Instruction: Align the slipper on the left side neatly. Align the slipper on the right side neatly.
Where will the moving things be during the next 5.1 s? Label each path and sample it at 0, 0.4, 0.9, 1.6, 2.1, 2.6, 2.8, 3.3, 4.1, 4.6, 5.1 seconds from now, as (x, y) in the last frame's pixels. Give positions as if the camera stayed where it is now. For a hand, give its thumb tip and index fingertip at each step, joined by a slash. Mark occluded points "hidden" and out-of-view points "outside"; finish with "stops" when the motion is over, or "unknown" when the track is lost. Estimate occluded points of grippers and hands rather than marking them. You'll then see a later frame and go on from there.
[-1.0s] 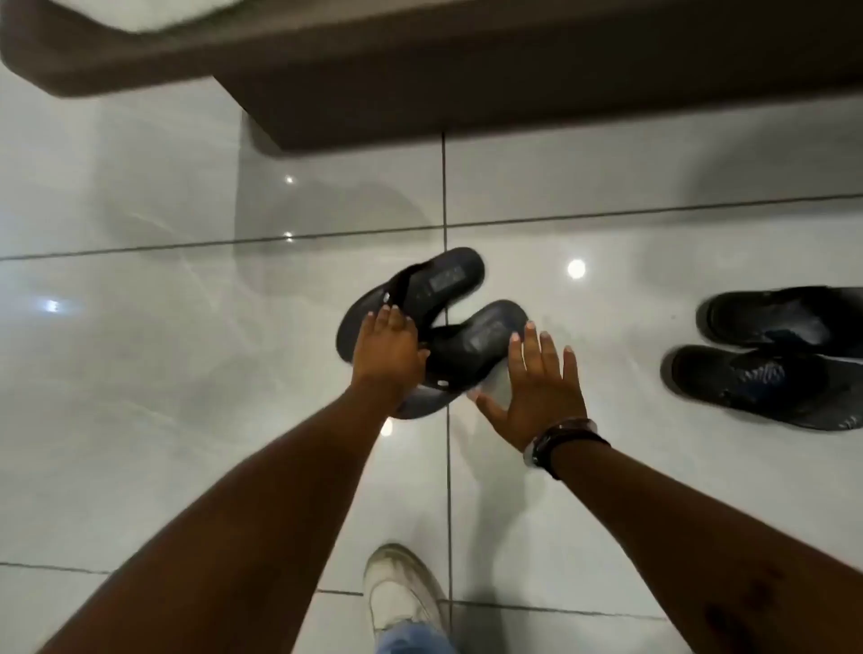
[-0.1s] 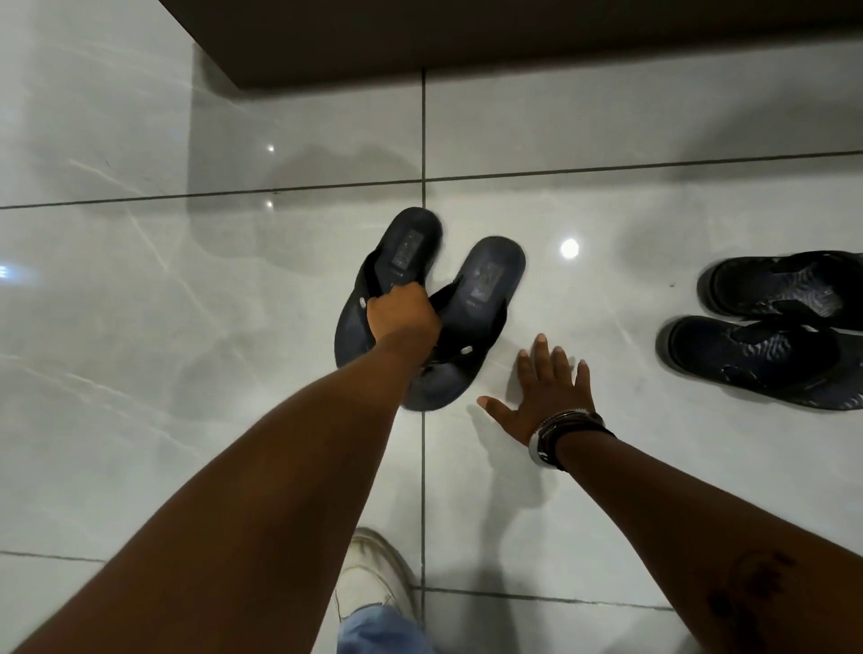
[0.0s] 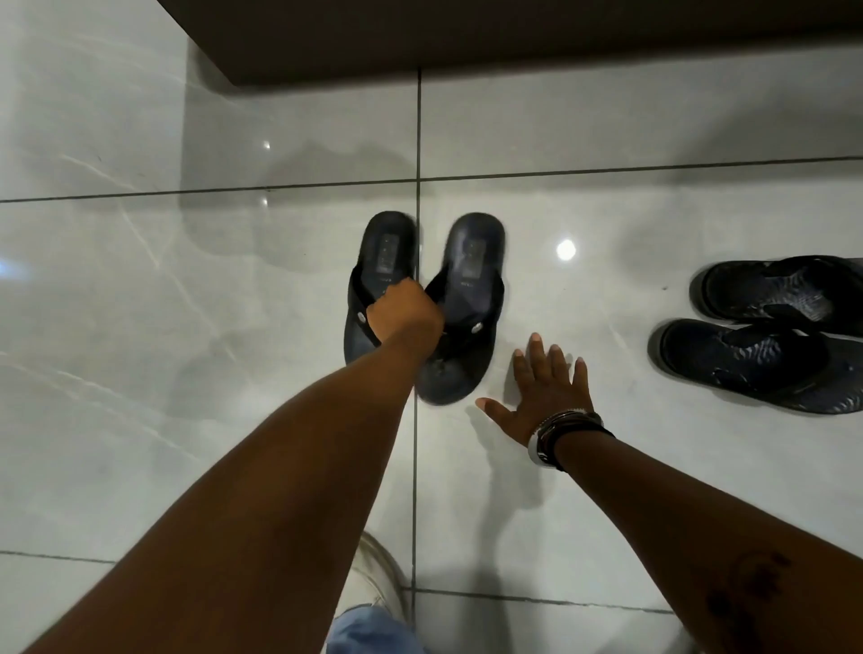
black flip-flop with grey label: (382, 299) (388, 302) (394, 299) (386, 287) (381, 284) stops
black flip-flop with grey label: (465, 309) (472, 289) (472, 288) (457, 283) stops
black flip-flop with wavy pattern: (763, 365) (763, 365) (763, 365) (763, 365) (763, 365) (763, 365) (763, 365) (749, 362) (739, 320) (739, 318) (747, 317)
black flip-flop with wavy pattern: (793, 294) (793, 294) (793, 294) (793, 294) (793, 294) (793, 294) (793, 294) (780, 291) (831, 302) (852, 310) outside
left hand: (427, 306)/(417, 305) (433, 294)/(426, 295) (404, 256)/(390, 268) (392, 325)/(363, 250) (386, 320)/(363, 249) (471, 315)/(434, 280) (624, 331)/(567, 311) (844, 363)/(823, 381) (834, 344)/(813, 344) (826, 335)/(809, 335) (783, 314)/(752, 306)
right hand: (483, 398)/(518, 347) (488, 402)/(520, 347) (478, 331)/(512, 279) (455, 308)/(484, 254) (451, 304)/(477, 248) (579, 338)/(603, 268) (720, 335)/(746, 264) outside/(853, 292) (852, 348)/(845, 345) (860, 345)/(859, 354) (821, 304)/(845, 315)

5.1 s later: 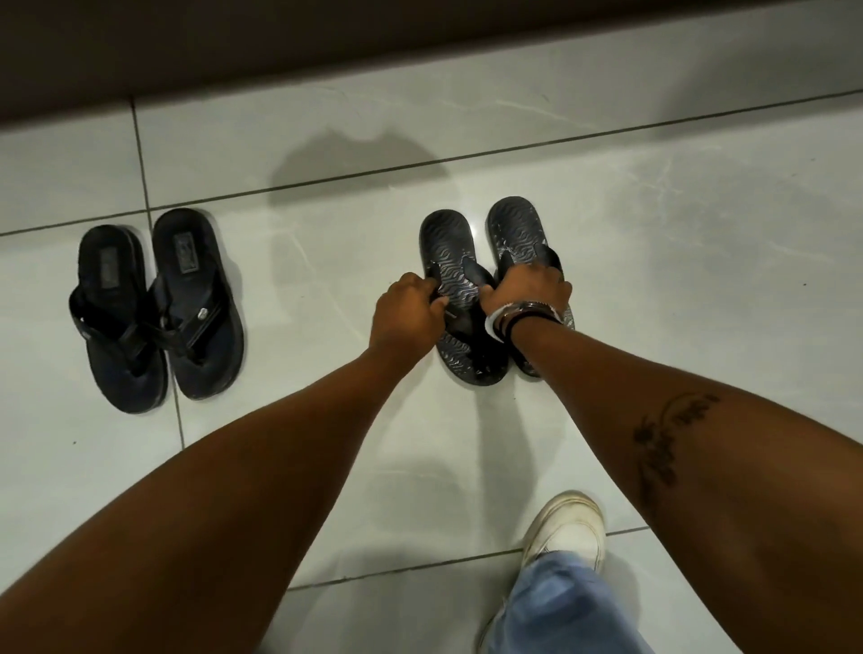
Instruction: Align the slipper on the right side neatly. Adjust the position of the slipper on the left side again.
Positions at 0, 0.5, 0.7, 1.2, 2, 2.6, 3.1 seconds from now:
black flip-flop with wavy pattern: (461, 297) (478, 292) (507, 265) (537, 233) (546, 235) stops
black flip-flop with wavy pattern: (529, 283) (538, 276) (573, 250) (611, 214) (582, 223) hidden hidden
left hand: (444, 297)/(435, 291) (479, 300)/(465, 285) (516, 273)/(500, 257) (552, 238)/(535, 227) (273, 266)/(266, 264) (146, 309)/(133, 310) (139, 294)/(134, 289)
right hand: (484, 281)/(513, 287) (501, 295)/(508, 290) (536, 264)/(542, 261) (572, 225)/(579, 228) (406, 277)/(435, 269) (201, 344)/(215, 289) (198, 327)/(214, 271)

